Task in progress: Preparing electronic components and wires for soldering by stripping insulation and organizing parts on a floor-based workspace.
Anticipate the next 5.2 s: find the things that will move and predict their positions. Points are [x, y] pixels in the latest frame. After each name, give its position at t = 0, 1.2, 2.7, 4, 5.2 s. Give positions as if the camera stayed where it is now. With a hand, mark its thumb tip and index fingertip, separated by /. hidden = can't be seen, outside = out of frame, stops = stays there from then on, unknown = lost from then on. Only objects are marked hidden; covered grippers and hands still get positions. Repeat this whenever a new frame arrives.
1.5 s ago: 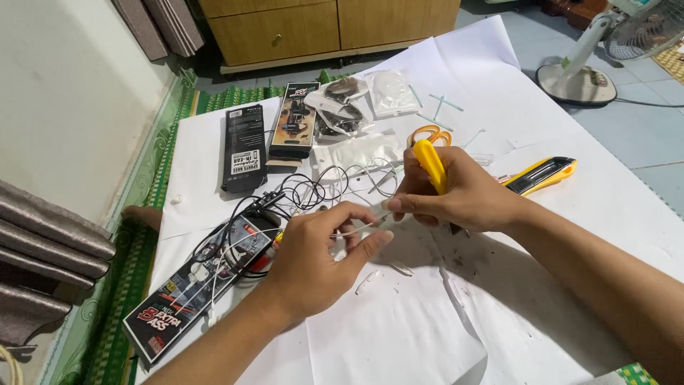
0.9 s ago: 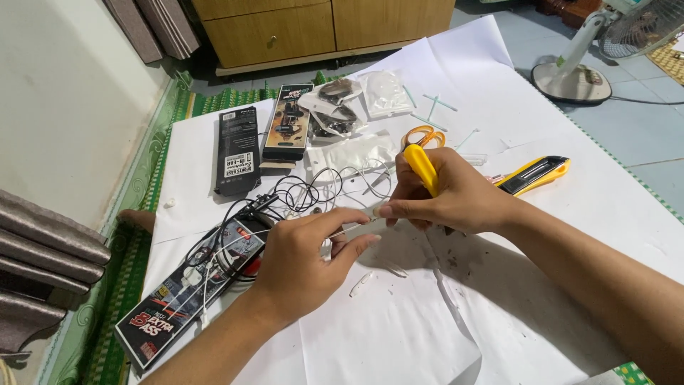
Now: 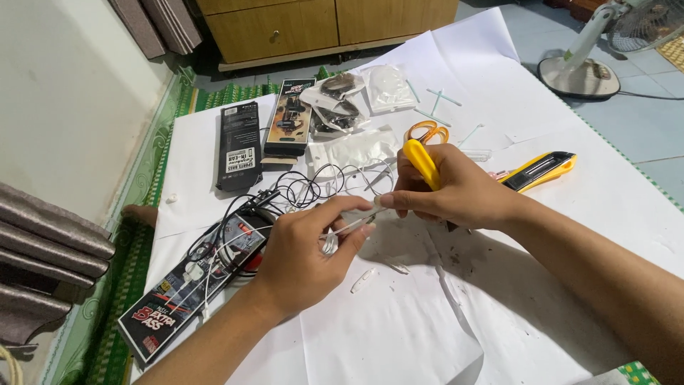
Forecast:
yellow-handled screwdriver: [432, 180] [448, 169] [430, 168] [433, 229] [422, 170]
left hand: [367, 231]/[367, 207] [371, 233]/[367, 221] [375, 236]/[370, 222] [366, 223]/[364, 214] [354, 214]/[354, 232]
right hand: [385, 207]/[404, 196] [422, 134]/[433, 178] [431, 121]/[407, 166] [391, 216]/[408, 231] [417, 140]/[399, 164]

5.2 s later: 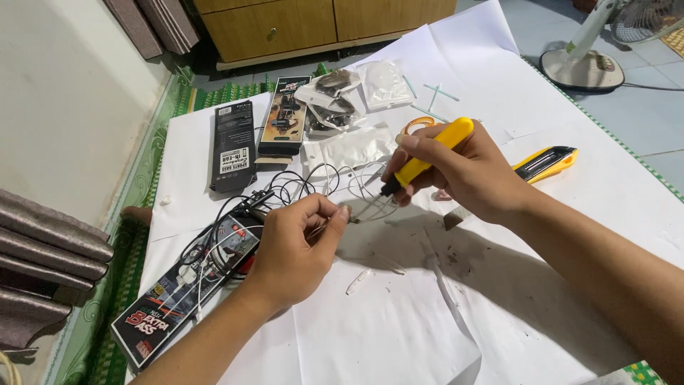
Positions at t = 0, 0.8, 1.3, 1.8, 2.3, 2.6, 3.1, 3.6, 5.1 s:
left hand: [347, 214]/[347, 232] [340, 209]/[345, 230] [338, 203]/[347, 224] [352, 238]/[348, 222] [353, 228]/[351, 217] [355, 227]/[349, 214] [349, 226]/[352, 214] stops
right hand: [409, 137]/[392, 162] [404, 142]/[386, 162] [404, 139]/[386, 160] [404, 136]/[388, 156] [405, 133]/[388, 154] [405, 133]/[390, 158] [416, 118]/[398, 151] [412, 128]/[392, 156] [410, 131]/[391, 160]

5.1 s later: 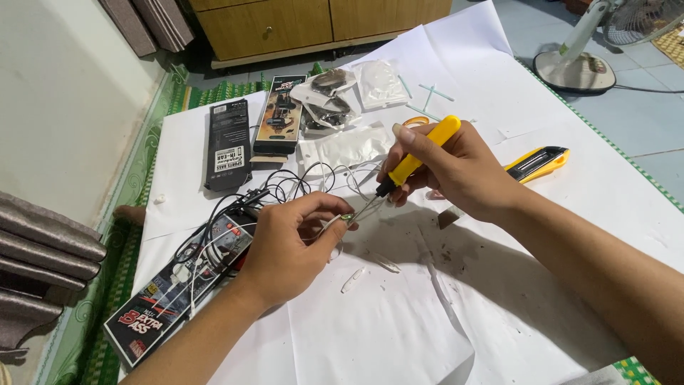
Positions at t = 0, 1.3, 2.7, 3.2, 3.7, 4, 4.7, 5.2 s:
yellow-handled screwdriver: [406, 168] [415, 158] [434, 209] [422, 216] stops
white earphone cable with small circuit board: [344, 217] [340, 219] [334, 213] [340, 200] stops
white plastic remote casing half: [386, 264] [386, 264] [386, 264] [386, 264] [381, 257] [378, 252] hidden hidden
left hand: [345, 225]/[354, 211] [344, 229]/[352, 216] [352, 226]/[351, 192] [379, 271]/[375, 264] [367, 233]/[367, 230] [375, 254]/[372, 255] [363, 266]/[369, 221] [366, 265]/[367, 241]
right hand: [407, 129]/[387, 158] [415, 112]/[393, 141] [403, 187]/[396, 160] [439, 153]/[443, 139] [444, 197]/[443, 181] [439, 183]/[431, 182] [398, 230]/[399, 227] [400, 221]/[403, 216]

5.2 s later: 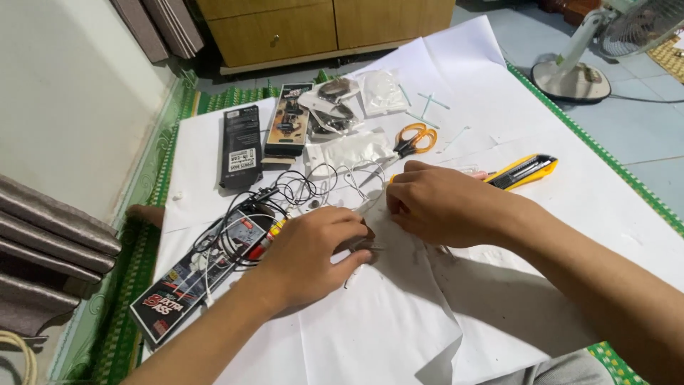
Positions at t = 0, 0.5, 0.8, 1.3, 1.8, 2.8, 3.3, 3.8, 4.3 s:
white plastic remote casing half: hidden [367, 242] [363, 224] [362, 214] [367, 224] [363, 214] [363, 216] [367, 220] [364, 214]
teal cotton swab: [400, 211] [399, 203] [398, 199] [400, 199] [397, 208] [403, 194] [397, 204] [394, 216] [393, 221]
left hand: [368, 257]/[369, 235] [364, 243]/[362, 239] [360, 230]/[367, 209] [363, 231]/[373, 205] [373, 249]/[377, 209] [370, 239]/[371, 201] [373, 243]/[375, 203] [362, 243]/[375, 203] [357, 238]/[373, 197]
right hand: [400, 217]/[403, 213] [395, 195]/[389, 196] [409, 190]/[394, 192] [399, 212]/[383, 204] [400, 223]/[384, 213] [394, 202]/[394, 200] [390, 218]/[389, 212] [389, 225]/[385, 222] [388, 233]/[381, 228]

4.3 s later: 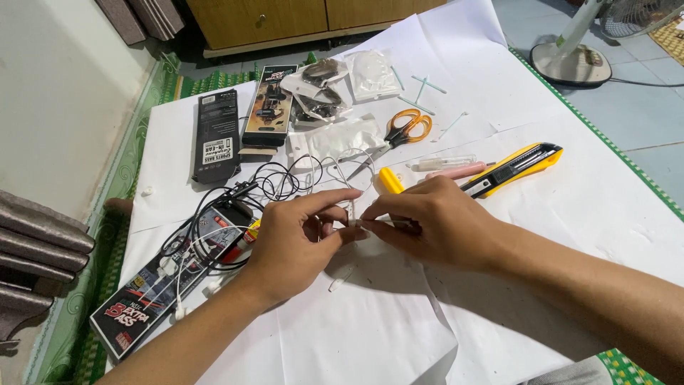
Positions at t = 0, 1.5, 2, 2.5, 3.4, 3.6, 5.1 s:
white plastic remote casing half: [352, 213] [351, 212] [351, 214] [345, 203] [349, 210] [351, 214] [341, 200]
teal cotton swab: [381, 222] [380, 220] [382, 212] [377, 212] [379, 209] [379, 203] [381, 188]
left hand: [345, 238]/[361, 195] [343, 236]/[359, 195] [346, 239]/[360, 196] [342, 231]/[354, 185] [342, 235]/[357, 192] [343, 238]/[359, 196] [356, 229]/[349, 185]
right hand: [377, 232]/[370, 228] [378, 230]/[364, 223] [377, 223]/[368, 215] [374, 222]/[369, 212] [376, 217]/[368, 209] [376, 213]/[367, 204] [379, 192]/[377, 194]

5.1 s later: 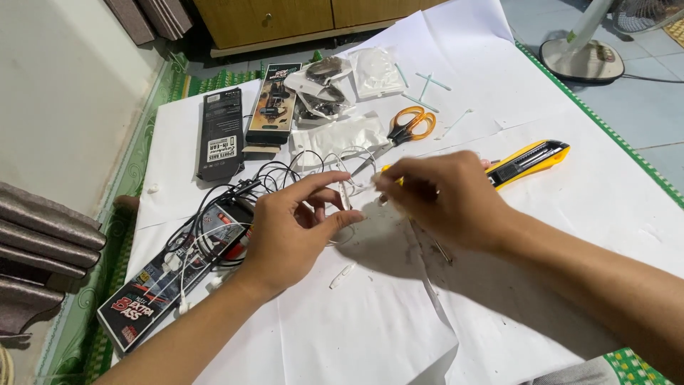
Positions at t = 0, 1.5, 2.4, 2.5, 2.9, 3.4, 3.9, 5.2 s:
teal cotton swab: [385, 184] [384, 206] [384, 199] [383, 201] [381, 210] [381, 202] [382, 204] [381, 209]
left hand: [360, 224]/[353, 181] [350, 229]/[361, 187] [354, 221]/[354, 181] [355, 221]/[356, 183] [347, 221]/[353, 184] stops
right hand: [383, 188]/[381, 190] [378, 219]/[380, 215] [383, 202]/[374, 204] [382, 201]/[372, 202] [376, 215]/[366, 214] [375, 205]/[365, 201] [376, 210]/[365, 205] [377, 215]/[364, 210]

